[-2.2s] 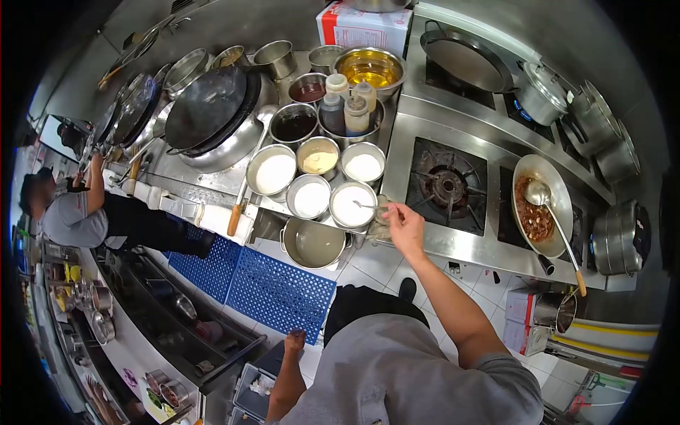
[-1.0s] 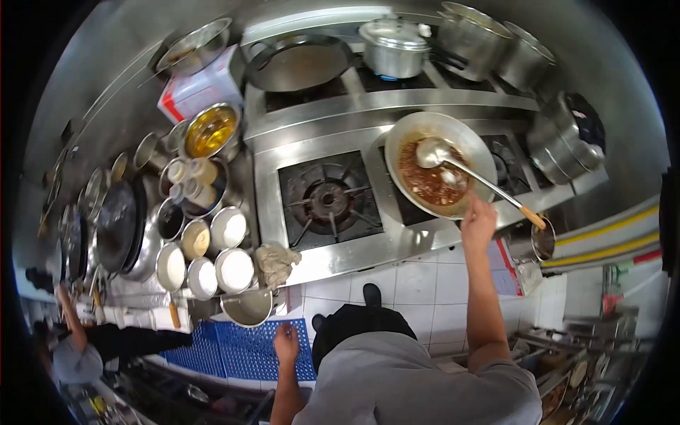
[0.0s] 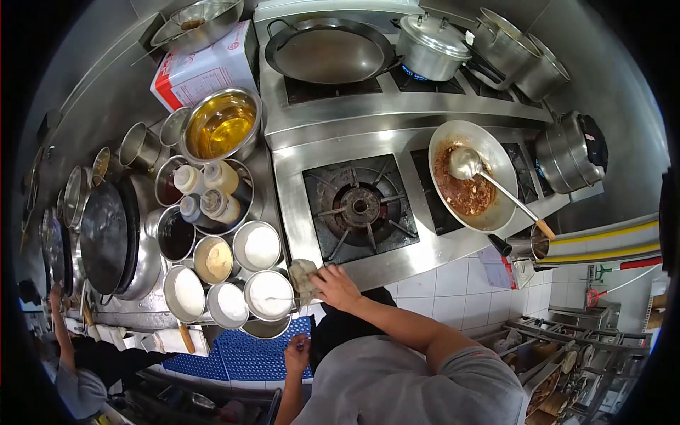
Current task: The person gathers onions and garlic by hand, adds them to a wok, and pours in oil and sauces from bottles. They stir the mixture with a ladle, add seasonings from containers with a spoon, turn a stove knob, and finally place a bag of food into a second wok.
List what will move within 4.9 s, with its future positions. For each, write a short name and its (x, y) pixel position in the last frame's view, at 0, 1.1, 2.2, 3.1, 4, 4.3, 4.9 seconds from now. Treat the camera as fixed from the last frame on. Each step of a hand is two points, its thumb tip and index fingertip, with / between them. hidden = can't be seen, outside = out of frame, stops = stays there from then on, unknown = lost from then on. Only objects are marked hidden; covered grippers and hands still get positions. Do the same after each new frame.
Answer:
long steel ladle with wooden handle: (501, 189) (501, 189) (501, 189) (520, 203) (522, 210) (512, 189) (525, 194)
crumpled beige cloth: (305, 279) (407, 155) (342, 277) (334, 284) stops
left hand: (307, 340)/(304, 339) (303, 380)/(307, 383) (355, 297)/(349, 279) (503, 235)/(512, 242) (519, 230)/(524, 232) (522, 231)/(528, 233) (515, 238)/(524, 240)
right hand: (319, 292)/(314, 275) (405, 167)/(407, 159) (455, 261)/(453, 246) (551, 240)/(549, 237) (555, 232)/(551, 231) (548, 209)/(545, 208) (552, 220)/(547, 221)

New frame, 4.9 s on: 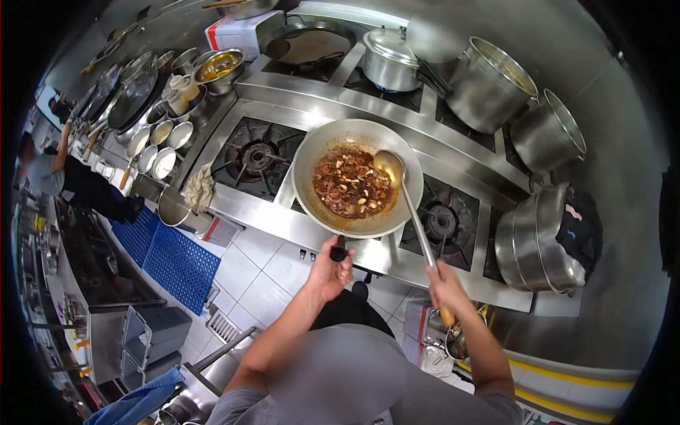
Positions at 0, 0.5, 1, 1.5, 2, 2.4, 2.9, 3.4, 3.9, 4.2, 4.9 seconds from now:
long steel ladle with wooden handle: (416, 225) (370, 225) (408, 220) (408, 222) (402, 227) (401, 239) (398, 231) (389, 239) (419, 224) (396, 253) (381, 235)
left hand: (333, 236)/(351, 253) (318, 242)/(344, 264) (270, 361)/(267, 362) (278, 306)/(278, 309) (271, 332)/(270, 336) (266, 310)/(266, 313) (262, 334)/(264, 338) (267, 319)/(269, 323) (271, 320)/(272, 325) (268, 323)/(268, 327) (269, 316)/(270, 321)
right hand: (427, 267)/(426, 271) (371, 268)/(370, 270) (415, 261)/(417, 260) (425, 265)/(427, 261) (422, 271)/(423, 267) (408, 280)/(401, 285) (408, 279)/(412, 272) (414, 288)/(415, 287) (428, 266)/(433, 261) (409, 296)/(399, 299) (398, 277)/(399, 275)

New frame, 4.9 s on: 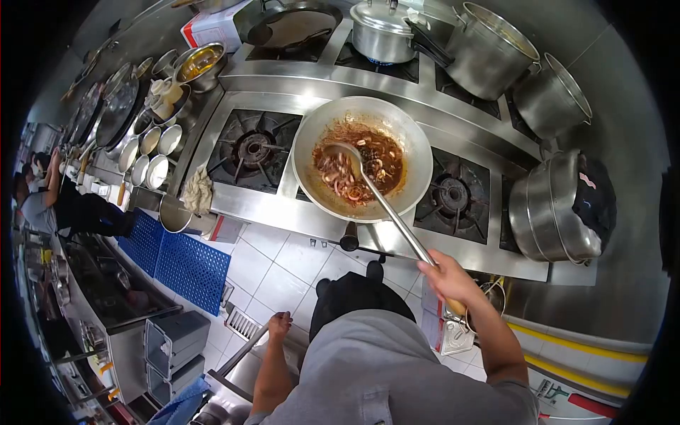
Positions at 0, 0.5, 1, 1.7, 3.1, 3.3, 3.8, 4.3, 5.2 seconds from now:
long steel ladle with wooden handle: (394, 217) (394, 196) (427, 216) (407, 206) (422, 203) (421, 206) (424, 200) (394, 207) (417, 205)
left hand: (287, 310)/(288, 315) (285, 314)/(286, 318) (291, 325)/(290, 328) (289, 323)/(289, 327) (350, 178)/(349, 150) (360, 172)/(360, 146) (352, 170)/(374, 152) (262, 403)/(399, 380) (285, 343)/(280, 344)
right hand: (418, 262)/(418, 259) (415, 249)/(418, 247) (448, 269)/(452, 261) (417, 251)/(415, 252) (455, 282)/(446, 273) (460, 287)/(448, 277) (453, 267)/(445, 259) (421, 257)/(418, 253) (439, 256)/(441, 242)

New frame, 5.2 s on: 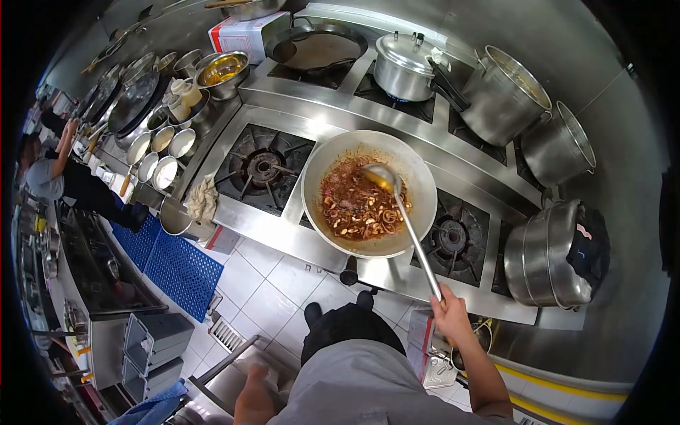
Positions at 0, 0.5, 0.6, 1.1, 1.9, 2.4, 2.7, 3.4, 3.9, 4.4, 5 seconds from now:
long steel ladle with wooden handle: (418, 246) (388, 265) (381, 261) (396, 253) (407, 256) (391, 243) (413, 248) (400, 259) (405, 252) (407, 243) (557, 157)
left hand: (269, 361)/(264, 361) (272, 325)/(265, 322) (271, 324)/(263, 320) (286, 267)/(280, 248) (336, 244)/(350, 211) outside outside/(320, 407) (346, 257)/(364, 277) (350, 257)/(362, 271) (334, 263)/(356, 279) (278, 337)/(278, 341)
right hand: (433, 297)/(436, 284) (413, 310)/(401, 308) (404, 312)/(395, 308) (406, 322)/(403, 312) (420, 319)/(419, 309) (405, 296)/(405, 292) (425, 299)/(430, 287) (402, 310)/(409, 305) (409, 310)/(417, 305) (411, 299)/(416, 299) (557, 189)/(543, 187)

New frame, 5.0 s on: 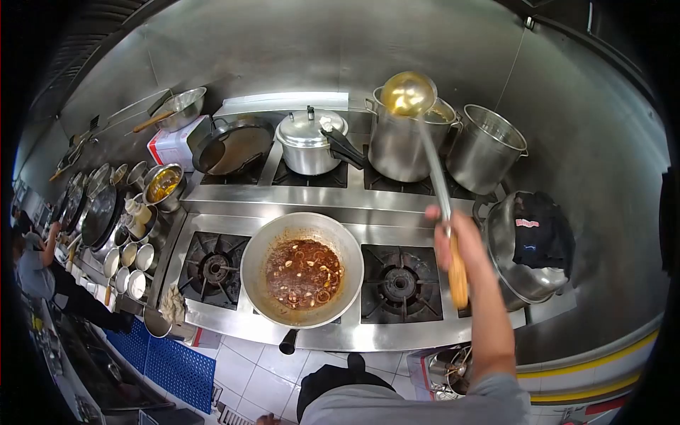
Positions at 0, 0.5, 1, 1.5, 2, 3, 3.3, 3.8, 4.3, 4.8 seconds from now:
long steel ladle with wooden handle: (438, 181) (426, 118) (430, 100) (387, 176) (330, 324) (364, 295) (354, 315) (331, 300) (363, 293) (353, 309)
left hand: (270, 412)/(272, 415) (280, 417)/(283, 418) (282, 423)/(287, 423) (270, 414)/(272, 416) (265, 424)/outside (286, 391)/(287, 391) (283, 359)/(274, 354) (297, 340)/(281, 338) (315, 356)/(287, 355) outside
right hand: (447, 213)/(433, 217) (430, 123)/(427, 128) (441, 87)/(429, 94) (428, 176)/(399, 183) (346, 353)/(340, 348) (380, 328)/(381, 321) (378, 341)/(371, 341) (363, 331)/(357, 319) (393, 320)/(390, 308) (379, 329)/(377, 330)

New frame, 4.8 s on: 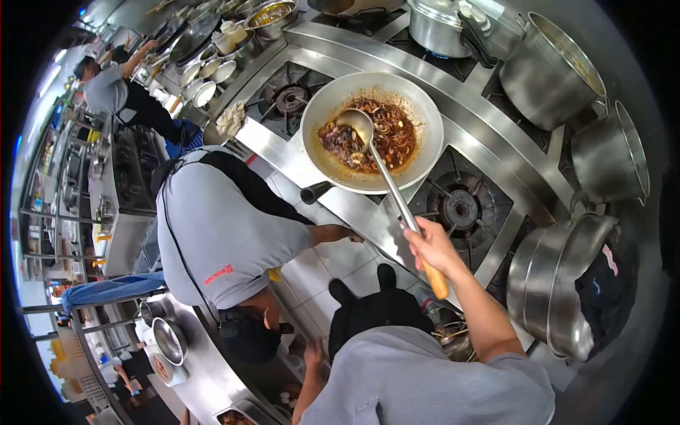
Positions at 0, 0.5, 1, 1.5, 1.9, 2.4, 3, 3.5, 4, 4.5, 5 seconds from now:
long steel ladle with wooden handle: (395, 193) (421, 172) (377, 213) (361, 208) (415, 172) (381, 199) (422, 180) (395, 206) (402, 189) (359, 206) (360, 190)
left hand: (323, 340)/(314, 335) (301, 347)/(293, 346) (304, 368)/(299, 369) (300, 351)/(292, 350) (306, 362)/(298, 361) (296, 343)/(288, 341) (299, 348)/(297, 345) (302, 342)/(297, 341) (267, 332)/(259, 330) (246, 283)/(242, 273) (246, 281)/(242, 269)
right hand: (406, 233)/(404, 233) (433, 216)/(438, 202) (385, 236)/(381, 235) (384, 223)/(368, 225) (420, 208)/(425, 200) (390, 234)/(390, 233) (432, 226)/(437, 217) (404, 238)/(401, 239) (410, 231)/(419, 209) (365, 246)/(369, 235) (359, 233)/(373, 218)

